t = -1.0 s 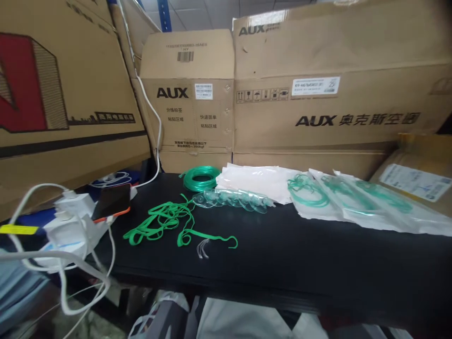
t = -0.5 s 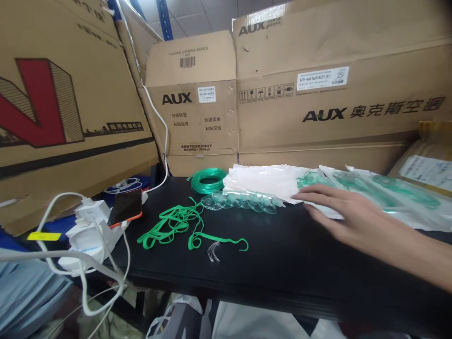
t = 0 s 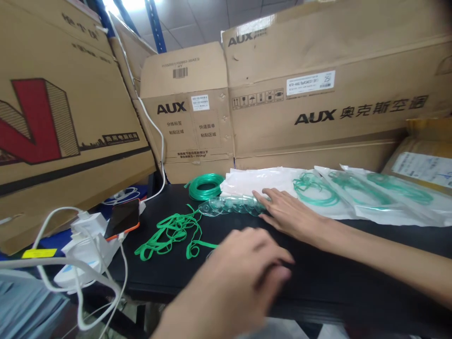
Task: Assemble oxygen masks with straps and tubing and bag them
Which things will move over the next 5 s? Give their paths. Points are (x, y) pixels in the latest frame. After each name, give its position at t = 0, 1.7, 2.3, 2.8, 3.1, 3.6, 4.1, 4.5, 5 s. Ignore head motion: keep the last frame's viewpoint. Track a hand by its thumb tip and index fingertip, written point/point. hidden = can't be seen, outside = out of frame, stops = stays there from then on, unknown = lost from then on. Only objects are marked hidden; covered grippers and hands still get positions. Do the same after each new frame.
clear green oxygen mask: (257, 207) hidden hidden (317, 324) (292, 276) (270, 250) (279, 240) (285, 240) (288, 238)
small metal nose clip: hidden hidden hidden hidden hidden (227, 250) (255, 237) (269, 233) (271, 230)
left hand: (260, 266)/(269, 258) (227, 235)/(225, 233) (227, 252)/(226, 244) (227, 265)/(224, 248) (224, 267)/(221, 250) (233, 259)/(232, 244) (266, 250)/(262, 231) (277, 246)/(275, 227) (278, 243)/(278, 220)

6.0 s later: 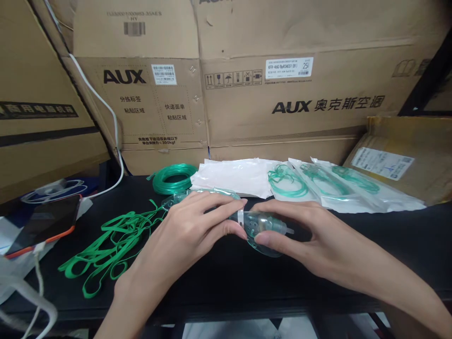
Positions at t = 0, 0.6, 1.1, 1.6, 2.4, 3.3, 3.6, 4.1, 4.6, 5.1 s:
clear green oxygen mask: (263, 229) (247, 199) (248, 202) (254, 208) (254, 212) (257, 213) (258, 213) (264, 219) (266, 222) (253, 214)
small metal nose clip: (241, 218) (235, 187) (242, 195) (247, 197) (247, 200) (250, 201) (252, 202) (255, 209) (260, 215) (252, 203)
left hand: (243, 227)/(247, 206) (239, 190)/(248, 195) (240, 205)/(246, 210) (243, 206)/(250, 198) (244, 208)/(252, 197) (246, 208)/(250, 210) (248, 208)/(251, 211) (253, 215)/(256, 211) (257, 221)/(255, 220) (237, 194)/(249, 211)
right hand: (253, 240)/(242, 215) (245, 215)/(240, 190) (251, 205)/(245, 197) (256, 205)/(247, 202) (249, 215)/(252, 207) (253, 209)/(253, 204) (254, 214)/(252, 207) (259, 219)/(257, 218) (264, 226)/(261, 223) (264, 195)/(263, 209)

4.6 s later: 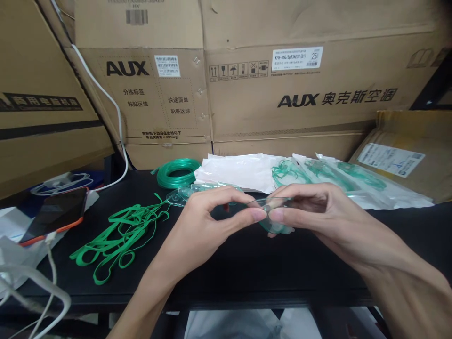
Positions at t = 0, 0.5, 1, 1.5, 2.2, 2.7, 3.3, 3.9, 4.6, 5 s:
clear green oxygen mask: (273, 215) (260, 206) (257, 205) (258, 212) (256, 216) (260, 220) (260, 230) (255, 237) (256, 237) (280, 226)
small metal nose clip: (266, 208) (259, 196) (258, 192) (259, 206) (256, 213) (260, 214) (250, 222) (246, 236) (246, 236) (269, 224)
green elastic strap: hidden hidden hidden hidden hidden hidden hidden (147, 218) (139, 166) (252, 232)
left hand: (263, 213)/(261, 213) (244, 187)/(255, 204) (242, 188)/(257, 187) (246, 196)/(254, 207) (255, 211)/(254, 210) (263, 217)/(258, 218) (246, 205)/(246, 223) (151, 224)/(147, 222) (145, 171)/(154, 166) (245, 233)/(253, 230)
right hand: (271, 218)/(267, 216) (272, 187)/(271, 201) (276, 184)/(273, 192) (274, 193)/(271, 199) (259, 216)/(261, 215) (261, 210)/(264, 219) (259, 231)/(249, 213) (261, 247)/(250, 223) (266, 245)/(250, 224) (282, 234)/(270, 215)

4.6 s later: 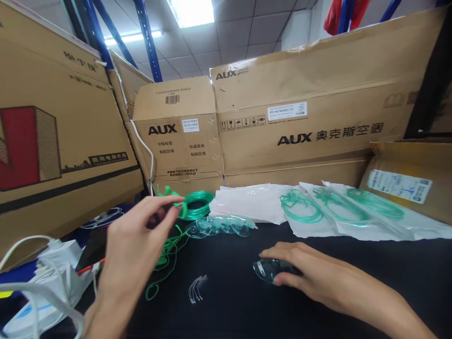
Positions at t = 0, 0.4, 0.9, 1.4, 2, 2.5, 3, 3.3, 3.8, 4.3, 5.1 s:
clear green oxygen mask: (270, 269) (294, 258) (298, 258) (298, 232) (288, 232) (286, 224) (284, 230) (278, 223) (280, 237) (281, 243) (279, 242)
small metal nose clip: (261, 268) (283, 256) (284, 241) (284, 226) (277, 221) (278, 215) (275, 219) hidden hidden hidden hidden
green elastic strap: (177, 205) (267, 264) (272, 260) (277, 258) (255, 247) (253, 248) (267, 246) (277, 245) (277, 252) (266, 264) (266, 262)
left hand: (181, 209)/(186, 204) (260, 265)/(268, 262) (279, 280)/(291, 288) (279, 261)/(290, 258) (275, 240)/(279, 248) (273, 236)/(280, 243) (279, 239)/(283, 250) (276, 234)/(281, 247) (278, 233)/(283, 256) (273, 235)/(268, 258) (269, 229)/(275, 254)
right hand: (280, 278)/(264, 256) (296, 267)/(283, 247) (297, 266)/(284, 245) (294, 236)/(285, 218) (286, 238)/(277, 214) (284, 236)/(280, 213) (280, 239)/(277, 218) (277, 239)/(276, 213) (280, 235)/(280, 245) (290, 224)/(292, 234) (282, 257)/(269, 221)

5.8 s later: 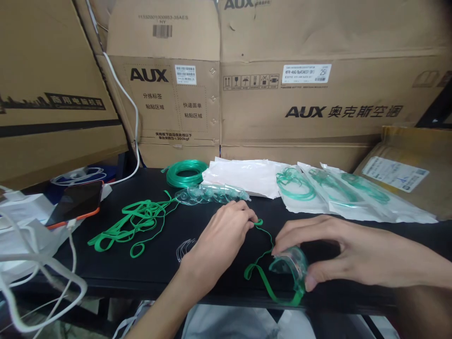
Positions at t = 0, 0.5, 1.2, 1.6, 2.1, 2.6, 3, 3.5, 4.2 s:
clear green oxygen mask: (291, 266) (292, 205) (288, 211) (289, 207) (287, 212) (292, 208) (296, 212) (295, 227) (295, 237)
green elastic strap: (258, 270) (268, 223) (263, 223) (265, 218) (263, 196) (267, 199) (270, 218) (278, 260) (276, 264)
left hand: (253, 224)/(259, 224) (271, 201)/(265, 203) (269, 196)/(261, 196) (272, 199)/(266, 200) (275, 204)/(273, 199) (267, 205)/(258, 190) (262, 204)/(267, 206) (274, 215)/(280, 211) (273, 224)/(283, 220)
right hand: (303, 294)/(276, 264) (294, 224)/(285, 195) (284, 228)/(283, 203) (280, 233)/(283, 197) (286, 197)/(278, 199) (284, 196)/(288, 204) (290, 197)/(292, 206) (289, 197)/(292, 207) (309, 179)/(311, 187)

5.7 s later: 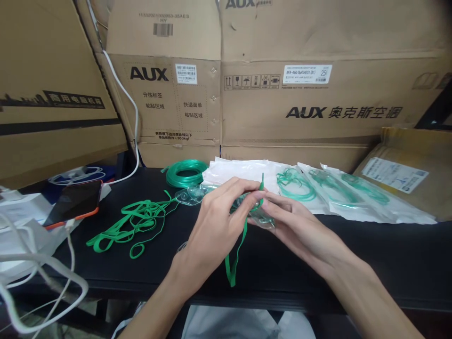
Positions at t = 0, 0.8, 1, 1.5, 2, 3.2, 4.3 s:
clear green oxygen mask: (258, 213) (308, 176) (291, 202) (270, 219) (268, 222) (262, 226) (366, 189)
green elastic strap: (237, 250) (258, 201) (258, 237) (258, 259) (258, 262) (257, 266) (324, 231)
coil of green tubing: hidden hidden hidden (190, 167) (187, 162) (191, 165) (273, 220)
left hand: (260, 194)/(264, 195) (245, 192)/(242, 207) (218, 181)/(217, 197) (194, 174)/(190, 173) (188, 157)/(182, 161) (202, 160)/(197, 158) (253, 228)/(255, 233)
right hand: (259, 202)/(250, 192) (295, 184)/(292, 169) (280, 211)/(273, 194) (266, 229)/(260, 207) (263, 232)/(257, 209) (259, 238)/(252, 214) (358, 198)/(334, 175)

